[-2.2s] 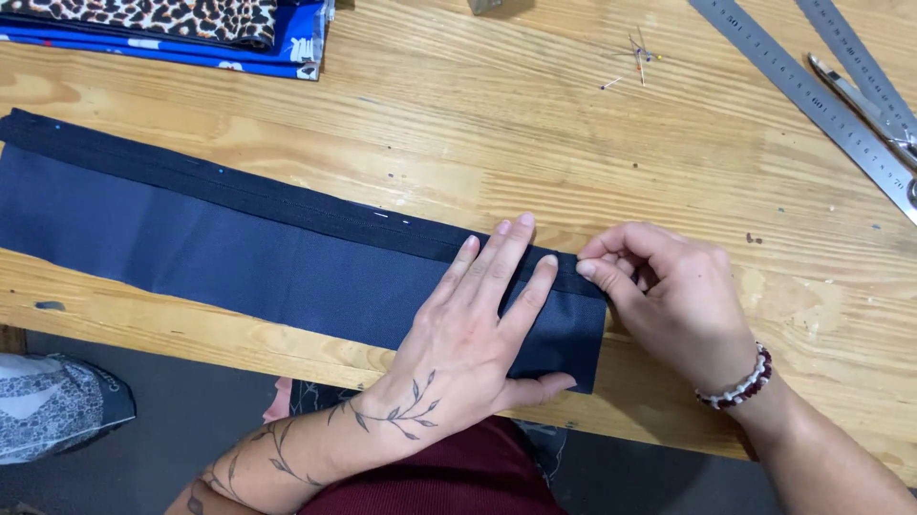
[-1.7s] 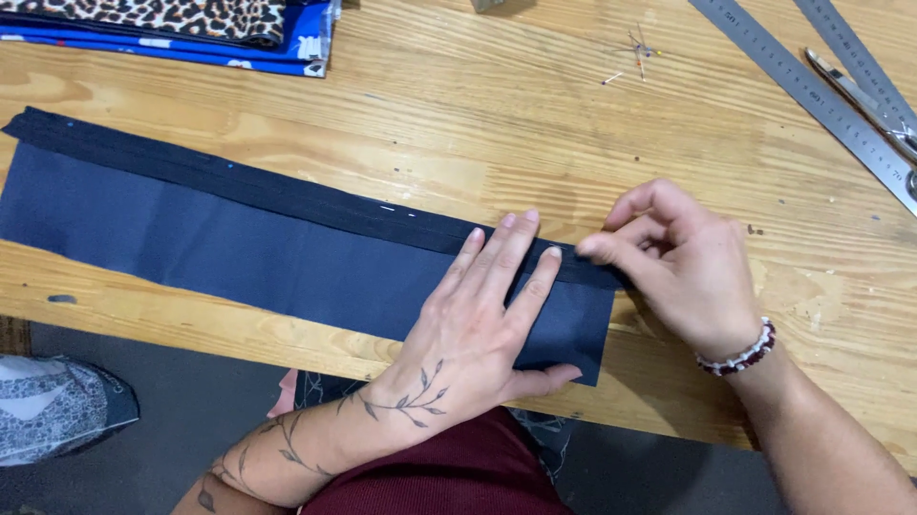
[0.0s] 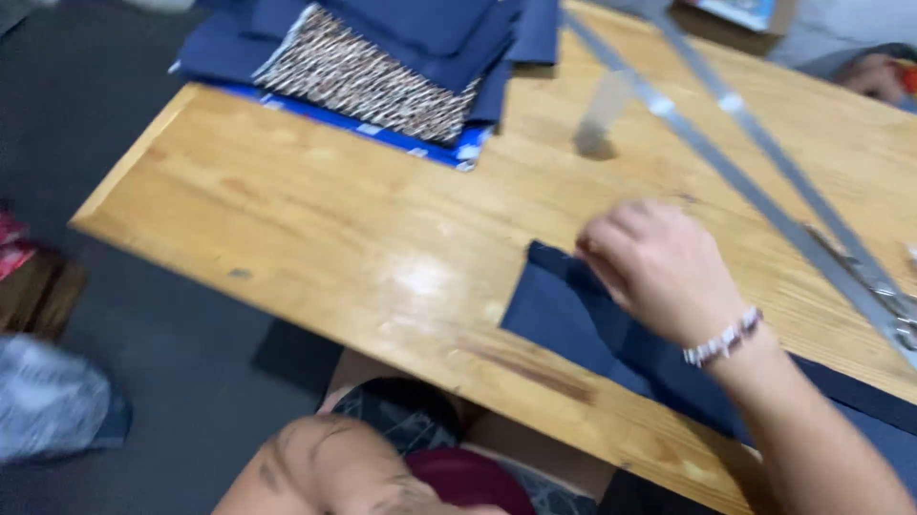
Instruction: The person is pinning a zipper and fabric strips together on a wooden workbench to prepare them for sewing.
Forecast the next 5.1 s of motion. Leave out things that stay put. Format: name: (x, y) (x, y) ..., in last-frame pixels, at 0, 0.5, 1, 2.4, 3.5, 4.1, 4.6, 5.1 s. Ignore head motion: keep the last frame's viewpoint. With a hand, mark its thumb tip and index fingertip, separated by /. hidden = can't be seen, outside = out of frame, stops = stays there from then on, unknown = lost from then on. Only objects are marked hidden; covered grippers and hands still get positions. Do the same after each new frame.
navy fabric strip with pinned zipper: (702, 383) (674, 353) stops
leopard print fabric: (365, 83) (365, 83) (365, 83) (381, 7) (371, 10) (350, 39) (345, 66) (324, 57)
stack of navy fabric pieces: (415, 29) (386, 11) (392, 24) outside outside outside outside outside
folded navy fabric piece: (533, 31) (533, 31) (533, 31) (510, 16) outside (486, 4) outside outside
right hand: (576, 249)/(592, 248) (418, 93)/(424, 44) (433, 63)/(420, 28) (503, 30)/(524, 3) outside (489, 1)/outside outside outside

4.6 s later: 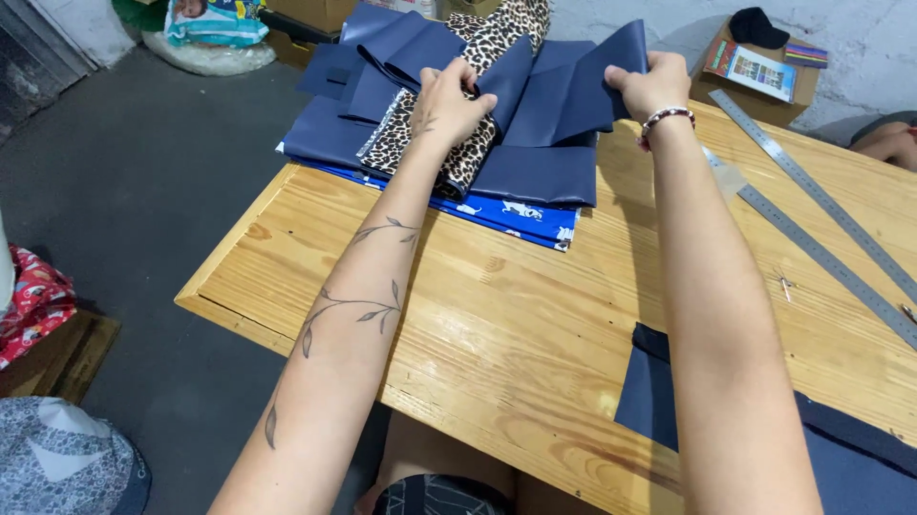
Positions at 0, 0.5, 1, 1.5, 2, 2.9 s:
long navy fabric strip: (537, 126) (537, 126) (600, 108) (605, 68) (685, 195) (818, 410)
black zipper: hidden hidden (601, 80) hidden hidden (847, 420)
leopard print fabric: (437, 143) (423, 137) (426, 139) (430, 138) (426, 142) (508, 209)
stack of navy fabric pieces: (415, 54) (428, 53) (442, 62) (460, 62) (449, 97) hidden
folded navy fabric piece: (602, 83) (535, 64) (557, 75) (535, 60) hidden hidden
left hand: (492, 95)/(472, 91) (554, 120)/(512, 91) (548, 126)/(532, 117) (538, 134)/(534, 116) (528, 131)/(526, 130) (688, 388)/(712, 359)
right hand: (606, 69)/(618, 75) (588, 30)/(574, 18) (597, 85)/(624, 109) (637, 59)/(638, 51) unknown

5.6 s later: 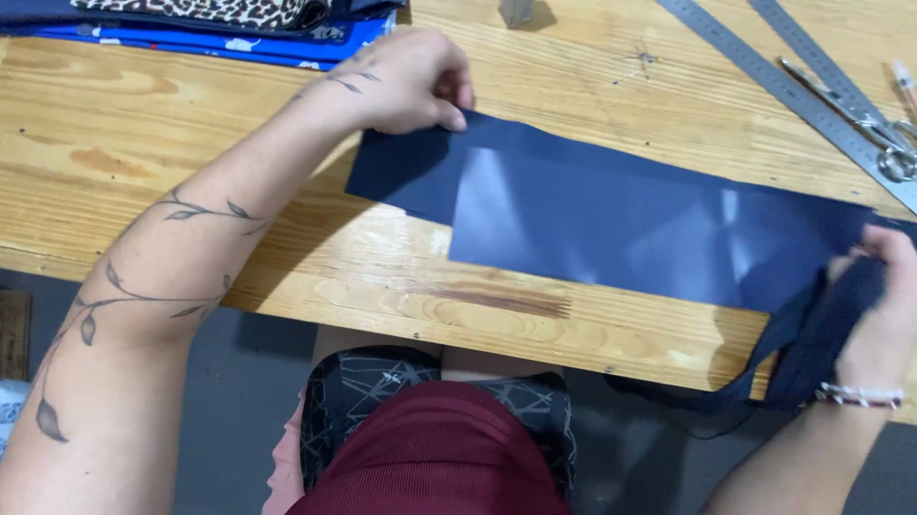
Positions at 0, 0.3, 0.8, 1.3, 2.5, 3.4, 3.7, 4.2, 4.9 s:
long navy fabric strip: (616, 215) (645, 184) (637, 182) (563, 237) (547, 236) (529, 236) stops
black zipper: (810, 336) (797, 311) (809, 309) (796, 302) outside (664, 231) (543, 126) (553, 151) (555, 138)
left hand: (464, 129)/(463, 110) (462, 94)/(463, 80) (445, 95)/(451, 71) (441, 207)/(419, 140) (347, 171)/(313, 161) (763, 184)/(743, 181) (511, 100)/(468, 98) (337, 85)/(311, 111) (422, 134)/(425, 164)
right hand: (829, 258)/(854, 230) (849, 214)/(859, 197) (839, 201)/(849, 174) (802, 184)/(782, 182) (916, 145)/(866, 202) (772, 148)/(722, 86) (774, 203)/(746, 220) (866, 260)/(858, 258) (663, 146)/(671, 109)

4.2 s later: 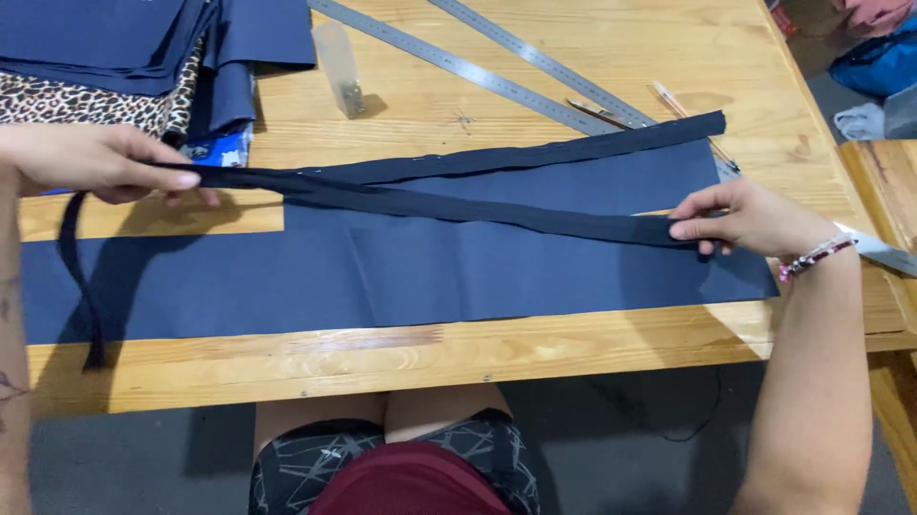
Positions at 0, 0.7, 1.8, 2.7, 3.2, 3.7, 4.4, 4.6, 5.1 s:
long navy fabric strip: (387, 279) (387, 279) (351, 280) (415, 294) (409, 304) (308, 303) (237, 331) (222, 333) (227, 335)
black zipper: (415, 203) (404, 192) (397, 222) (403, 241) (403, 241) (403, 241) (336, 266) (328, 264) (326, 264)
sewing pin: hidden hidden hidden (390, 131) (369, 117) (273, 213) (172, 313) (161, 306) (180, 307)
left hand: (198, 190)/(179, 216) (266, 213)/(283, 237) (207, 328)/(188, 242) (377, 411)/(390, 342) (366, 395)/(356, 335) (214, 373)/(175, 325) (132, 359)/(130, 341) (109, 341)/(98, 306) (112, 351)/(117, 276)
right hand: (672, 232)/(670, 232) (467, 180)/(466, 152) (456, 140)/(476, 108) (398, 127)/(402, 132) (370, 109)/(374, 112) (278, 208)/(267, 200) (182, 301)/(182, 309) (169, 298)/(171, 305) (188, 301)/(187, 303)

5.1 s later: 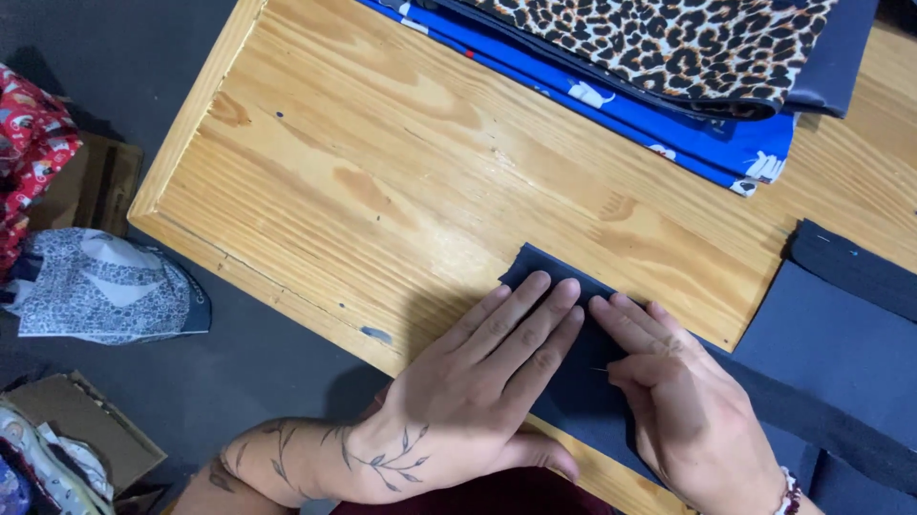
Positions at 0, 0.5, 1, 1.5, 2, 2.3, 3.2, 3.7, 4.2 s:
long navy fabric strip: (590, 389) (599, 398) (598, 407) (614, 419) (622, 439) (623, 440) (616, 435) (615, 436) (636, 430)
black zipper: (767, 393) (769, 401) (775, 400) (828, 432) (860, 449) (851, 442) stops
sewing pin: (600, 369) (611, 373) (611, 369) (638, 357) (604, 303) (592, 295) (591, 289) (588, 288) (579, 281)
left hand: (587, 476)/(578, 312) (602, 474)/(586, 309) (593, 471)/(593, 324) (602, 479)/(594, 326) (613, 486)/(597, 330) (616, 484)/(594, 330) (617, 485)/(594, 325) (618, 487)/(593, 323) (588, 442)/(584, 341)
right hand: (618, 373)/(616, 375) (624, 375)/(623, 375) (633, 367)/(621, 364) (657, 355)/(653, 350) (620, 320)/(621, 317) (603, 310)/(607, 318) (602, 304)/(607, 314) (600, 301)/(603, 313) (596, 292)/(593, 298)

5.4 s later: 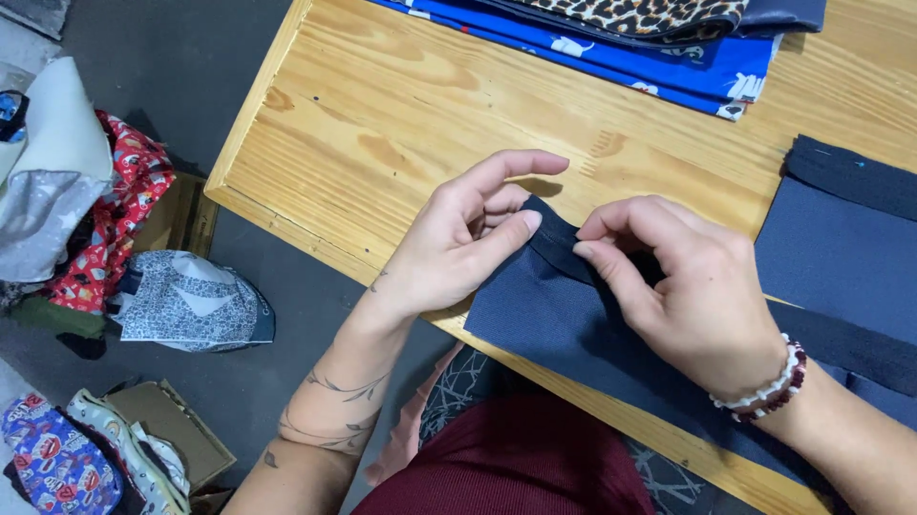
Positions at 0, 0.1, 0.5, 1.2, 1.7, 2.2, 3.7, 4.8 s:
long navy fabric strip: (602, 343) (600, 343) (616, 350) (712, 373) (664, 346) (614, 321) (594, 310) (599, 318)
black zipper: (810, 329) (806, 328) (820, 336) (751, 305) (699, 281) (655, 260) (623, 255) (632, 265)
sewing pin: (573, 243) (573, 244) (555, 235) (444, 156) stops
sewing pin: hidden hidden hidden outside hidden hidden (628, 326) (631, 325)
left hand: (539, 216)/(566, 167) (542, 216)/(568, 168) (546, 224)/(574, 166) (421, 157)/(434, 116) (515, 241)/(503, 183) (503, 252)/(476, 175) (501, 260)/(503, 185) (547, 279)/(567, 217)
right hand: (584, 244)/(589, 238) (583, 246)/(588, 240) (573, 254)/(633, 241) outside unknown

